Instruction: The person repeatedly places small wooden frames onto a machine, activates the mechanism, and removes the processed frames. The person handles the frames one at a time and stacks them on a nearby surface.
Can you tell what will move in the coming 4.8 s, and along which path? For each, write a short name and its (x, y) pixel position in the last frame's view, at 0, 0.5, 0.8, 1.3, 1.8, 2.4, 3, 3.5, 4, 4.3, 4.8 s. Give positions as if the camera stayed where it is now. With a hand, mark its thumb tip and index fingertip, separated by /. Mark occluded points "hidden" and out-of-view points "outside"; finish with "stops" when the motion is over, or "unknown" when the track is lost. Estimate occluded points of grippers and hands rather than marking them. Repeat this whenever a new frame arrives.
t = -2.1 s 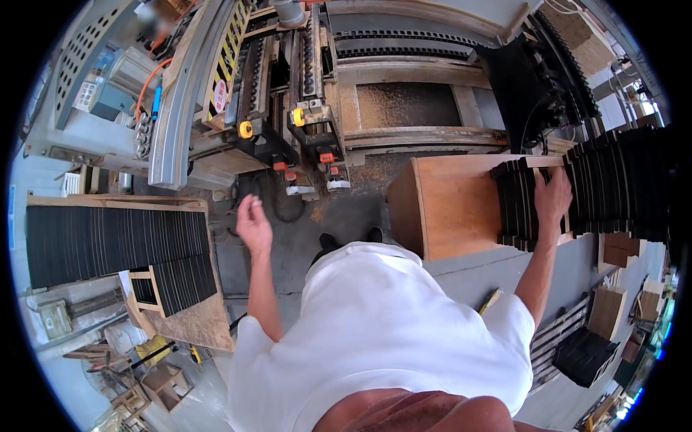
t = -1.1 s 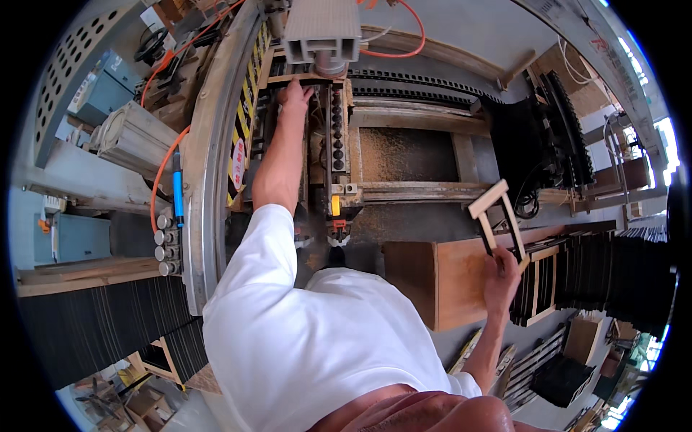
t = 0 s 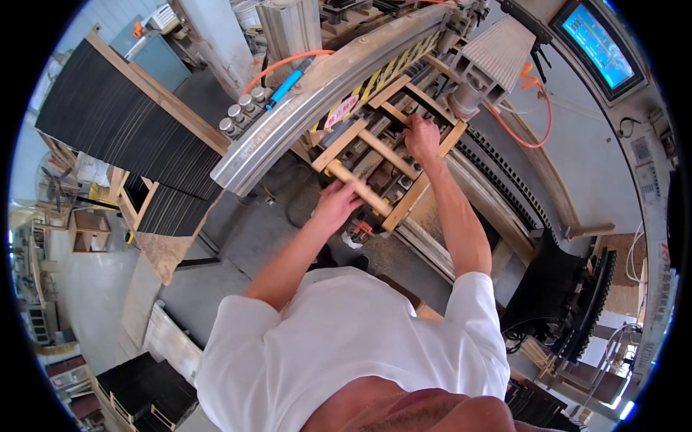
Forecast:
small wooden frame: (371, 173) (297, 217) (267, 227) (284, 225) (279, 232) (190, 253) (137, 198) stops
small wooden frame: (419, 113) (430, 101) (437, 82) (435, 77) (437, 76) (444, 70) hidden hidden hidden hidden (437, 83)
left hand: (351, 182)/(358, 175) (278, 233)/(286, 225) (255, 234)/(261, 228) (274, 233)/(278, 230) (276, 236)/(278, 232) (183, 268)/(184, 260) (122, 210)/(125, 206) (155, 206)/(145, 197) (149, 205)/(140, 199) (262, 226)/(262, 217) (361, 191)/(363, 181)
right hand: (407, 130)/(411, 123) (419, 110)/(419, 102) (430, 97)/(430, 92) (429, 87)/(428, 84) (434, 87)/(433, 80) (436, 86)/(435, 77) (348, 143)/(351, 139) (339, 227)/(342, 224) (409, 284)/(414, 281) (495, 367)/(505, 367) (465, 402)/(473, 401)

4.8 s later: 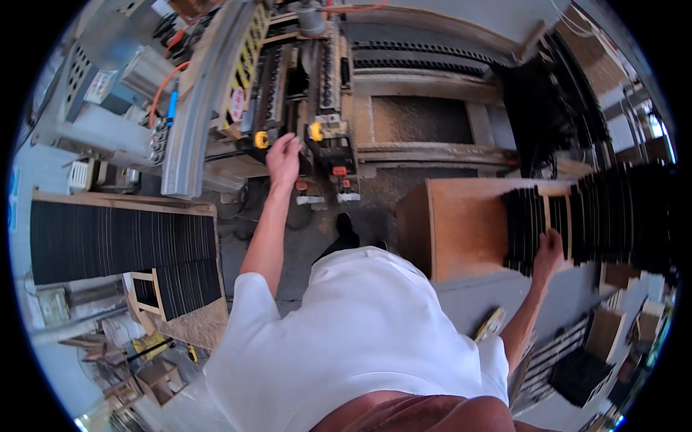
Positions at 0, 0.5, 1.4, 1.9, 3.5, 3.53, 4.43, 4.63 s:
small wooden frame: (285, 27) (285, 27) (287, 77) (283, 114) (273, 205) (274, 206) (257, 227) (235, 249)
small wooden frame: (557, 225) (551, 186) (306, 64) (294, 61) (288, 29) (287, 29) (291, 22) (294, 26)
left hand: (297, 140)/(293, 134) (287, 47)/(295, 55) (297, 101)/(297, 95) (288, 128)/(289, 122) (274, 222)/(275, 219) (275, 223)/(276, 219) (261, 243)/(259, 241) (241, 266)/(236, 262)
right hand: (544, 236)/(550, 229) (538, 211)/(545, 205) (315, 83)/(311, 78) (302, 77)/(295, 72) (290, 36)/(287, 36) (289, 37)/(287, 37) (284, 39)/(282, 37) (291, 34)/(288, 31)

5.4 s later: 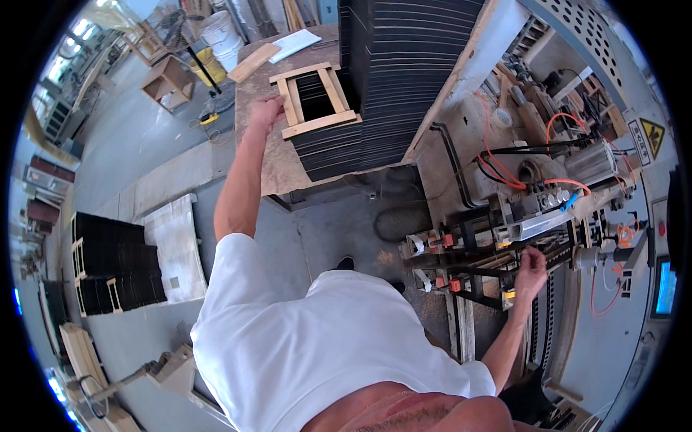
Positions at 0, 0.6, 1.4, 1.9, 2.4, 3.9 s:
small wooden frame: hidden hidden hidden (585, 241) (576, 220) (514, 276)
small wooden frame: hidden outside outside outside (542, 376) (581, 246)
left hand: (282, 97)/(283, 97) (377, 198)/(381, 192) (453, 297)/(454, 293) (529, 254)/(527, 252) (568, 224)/(561, 228) (462, 271)/(466, 265)
right hand: (526, 252)/(528, 249) (481, 300)/(483, 299) outside outside (500, 383)/(510, 380) (559, 241)/(562, 230)

